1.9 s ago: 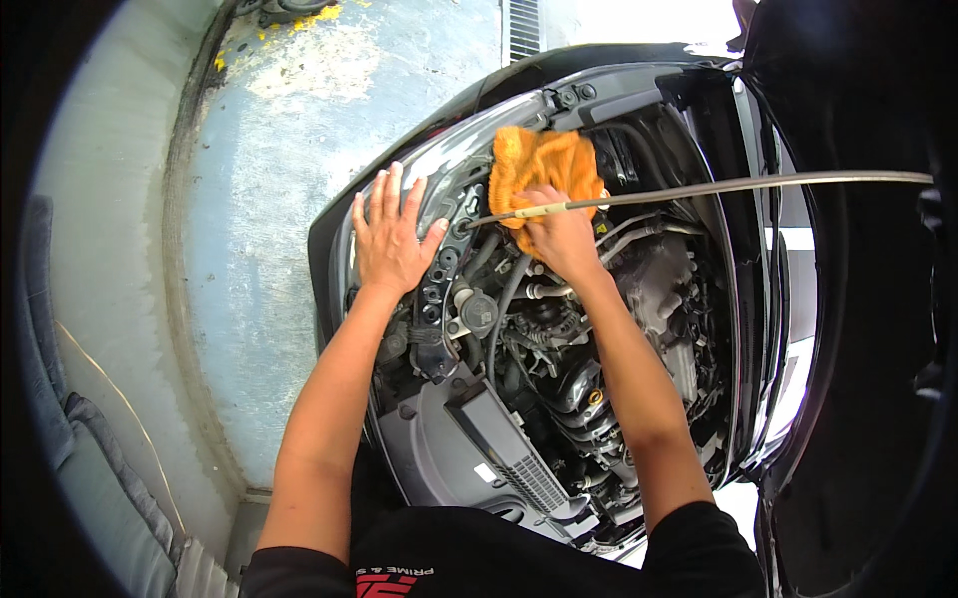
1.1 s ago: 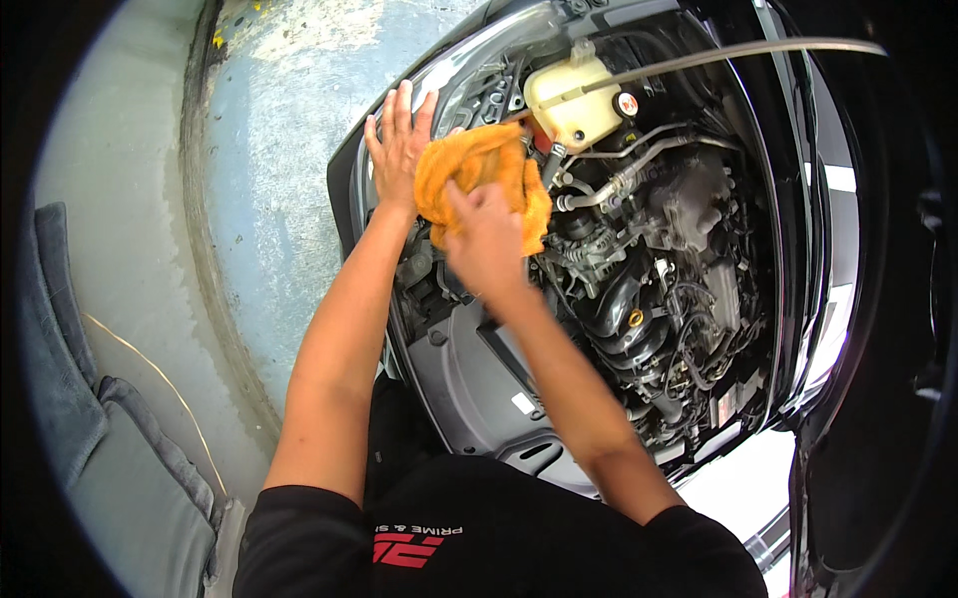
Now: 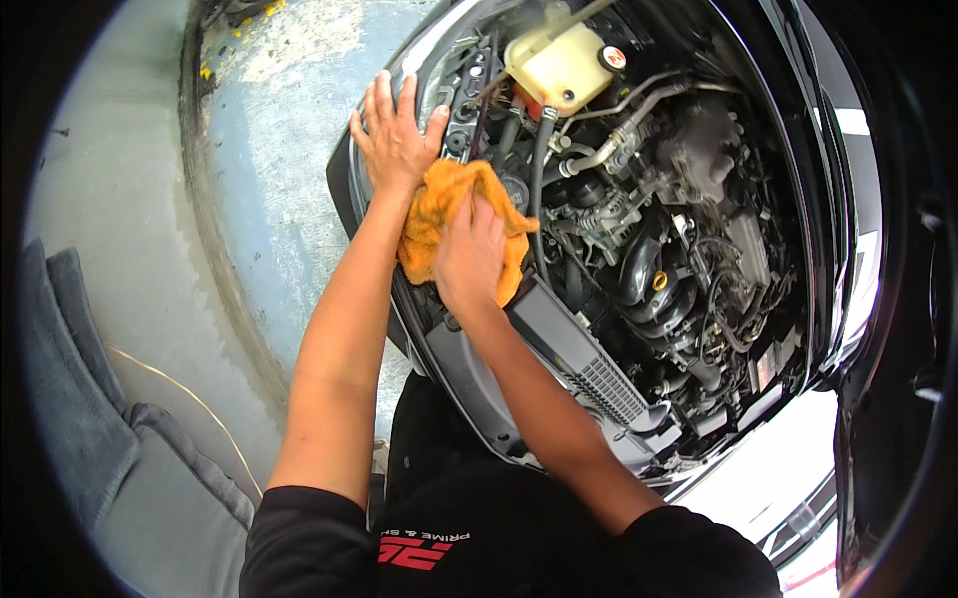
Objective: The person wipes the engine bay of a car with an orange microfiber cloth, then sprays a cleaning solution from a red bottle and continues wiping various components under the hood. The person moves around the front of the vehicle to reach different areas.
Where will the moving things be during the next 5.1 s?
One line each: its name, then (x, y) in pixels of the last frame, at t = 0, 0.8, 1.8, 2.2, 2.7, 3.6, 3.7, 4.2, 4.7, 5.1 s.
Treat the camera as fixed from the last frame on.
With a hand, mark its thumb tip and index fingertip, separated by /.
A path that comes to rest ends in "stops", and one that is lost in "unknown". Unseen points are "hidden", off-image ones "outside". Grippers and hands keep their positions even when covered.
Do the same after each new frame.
orange microfiber cloth: (461, 221) (563, 213) (523, 249) (536, 230) (534, 212) (533, 239) (565, 257) (412, 259) (510, 401) (688, 276)
left hand: (443, 111)/(407, 76) (443, 111)/(408, 77) (442, 115)/(409, 80) (442, 109)/(410, 75) (445, 109)/(409, 75) (444, 105)/(409, 72) (444, 105)/(410, 71) (437, 100)/(409, 67) (421, 97)/(396, 65) (414, 96)/(391, 64)
right hand: (458, 237)/(479, 192) (578, 204)/(577, 181) (547, 208)/(533, 194) (541, 202)/(529, 190) (562, 174)/(537, 161) (552, 247)/(547, 247) (581, 262)/(575, 262) (393, 301)/(396, 274) (513, 426)/(512, 414) (638, 285)/(681, 264)

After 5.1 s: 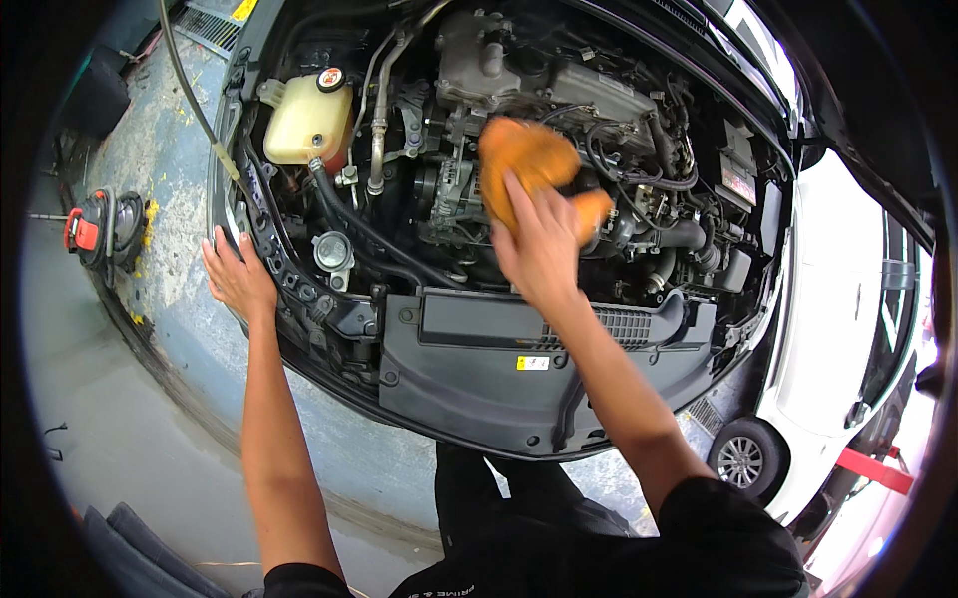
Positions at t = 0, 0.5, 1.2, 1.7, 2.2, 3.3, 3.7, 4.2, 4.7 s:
orange microfiber cloth: (536, 172) (499, 180) (498, 262) (562, 189) (561, 212) (518, 256) (536, 241) (573, 246) (582, 240)
left hand: (243, 236)/(216, 228) (244, 238)/(217, 230) (237, 236)/(211, 228) (237, 243)/(212, 233) (237, 245)/(212, 234) (207, 242)/(192, 230) stops
right hand: (503, 222)/(514, 169) (478, 206)/(515, 150) (512, 294)/(517, 269) (547, 193)/(558, 179) (542, 210)/(564, 189) (528, 242)/(525, 229) (548, 247)/(543, 235) (588, 238)/(607, 256) (603, 220)/(623, 226)

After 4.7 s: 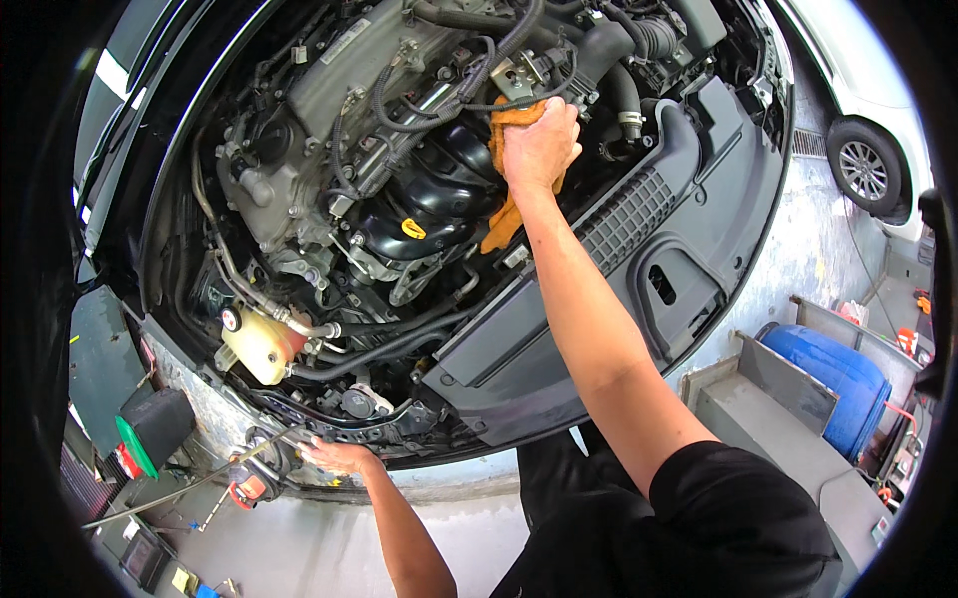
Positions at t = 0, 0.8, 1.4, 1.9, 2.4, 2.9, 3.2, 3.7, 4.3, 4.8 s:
orange microfiber cloth: (518, 161) (536, 160) (512, 174) (588, 200) (610, 177) (536, 256) (593, 183) (699, 129) (740, 217) (561, 45)
left hand: (310, 439)/(297, 443) (310, 437)/(297, 441) (308, 440)/(294, 442) (316, 439)/(299, 441) (316, 438)/(299, 441) (313, 436)/(299, 440) (312, 432)/(295, 437) (306, 427)/(292, 433) (353, 406)/(322, 408) (524, 318)/(484, 316)
right hand: (516, 122)/(539, 107) (544, 146)/(562, 137) (531, 161)/(513, 156) (575, 205)/(556, 212) (609, 209)/(614, 196) (574, 264)/(561, 235) (587, 254)/(577, 230) (686, 199)/(689, 193) (800, 165)/(767, 152) (562, 86)/(553, 52)

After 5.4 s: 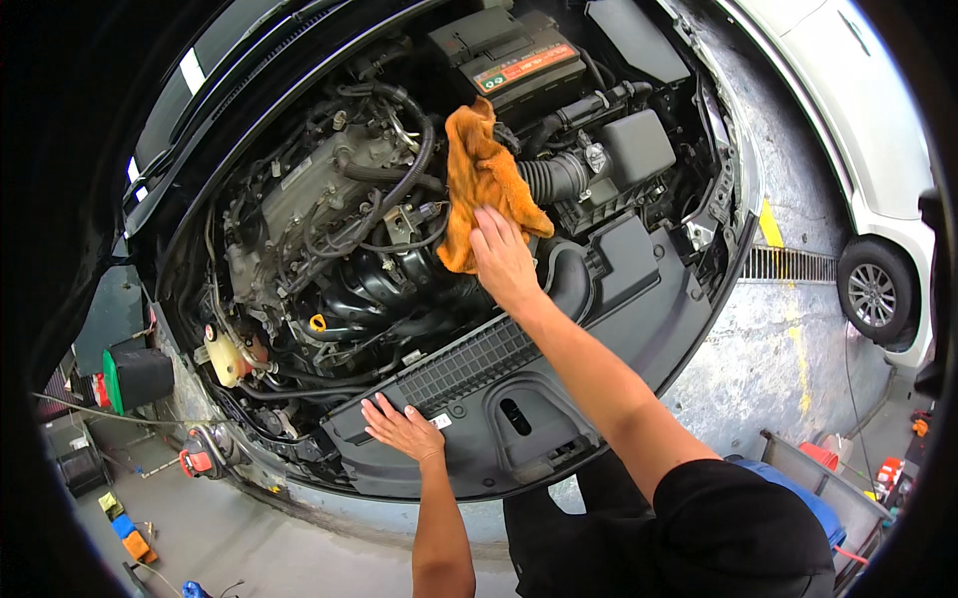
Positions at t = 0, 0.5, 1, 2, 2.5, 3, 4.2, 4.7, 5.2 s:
orange microfiber cloth: (485, 182) (611, 238) (569, 185) (693, 243) (612, 136) (630, 156) (609, 221) (670, 233) (696, 230)
right hand: (480, 248)/(482, 239) (623, 193)/(606, 171) (533, 189)/(523, 169) (724, 194)/(705, 174) (600, 148)/(605, 141) (631, 151)/(660, 149) (560, 244)/(570, 243) (710, 170)/(699, 179) (664, 275)/(665, 258)

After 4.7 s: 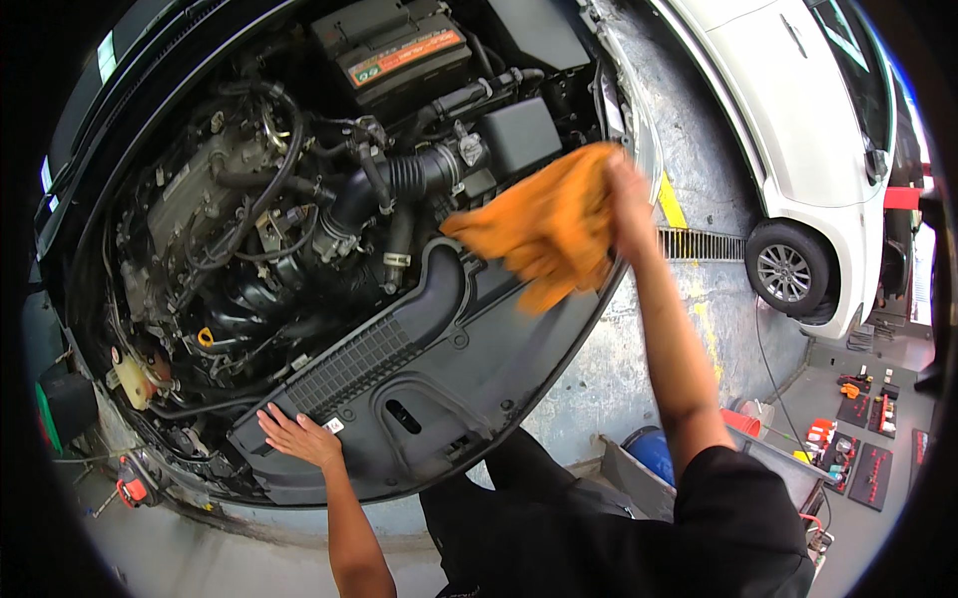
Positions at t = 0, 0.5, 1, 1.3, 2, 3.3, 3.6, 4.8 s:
orange microfiber cloth: (551, 224) (584, 219) (534, 341) (545, 302) (590, 106) (609, 105) (599, 189) (530, 314)
left hand: (297, 414)/(269, 404) (297, 406)/(270, 397) (450, 415)/(389, 351) (519, 280)/(504, 259) (591, 139)/(594, 124) (639, 122)/(633, 88) (602, 255)/(607, 236) (567, 320)/(565, 289)
right hand: (598, 160)/(586, 168) (549, 264)/(550, 247) (584, 322)/(550, 311) (595, 278)/(573, 259) (658, 218)/(652, 208) (656, 270)/(652, 263) (643, 296)/(639, 291) (647, 340)/(644, 333)

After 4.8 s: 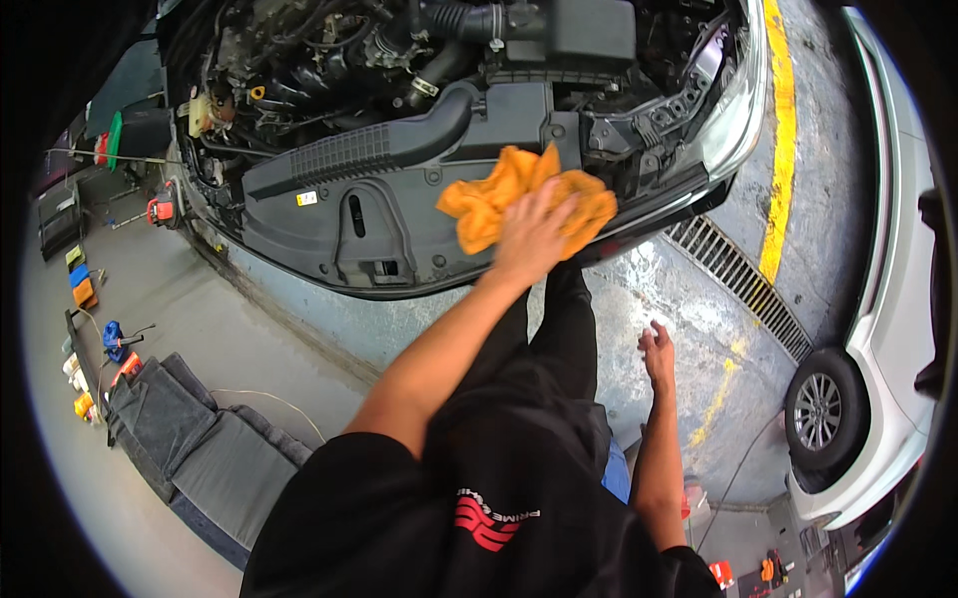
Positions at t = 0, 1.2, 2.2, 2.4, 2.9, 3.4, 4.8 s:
orange microfiber cloth: (521, 200) (574, 156) (471, 65) outside outside outside outside
left hand: (556, 233)/(570, 200) (557, 154)/(593, 130) (377, 48)/(406, 28) outside outside outside outside
right hand: (643, 332)/(647, 325) (637, 324)/(643, 315) (733, 224)/(732, 210) (765, 136)/(763, 124) (718, 54)/(733, 30) (722, 60)/(733, 39) (719, 57)/(727, 37)

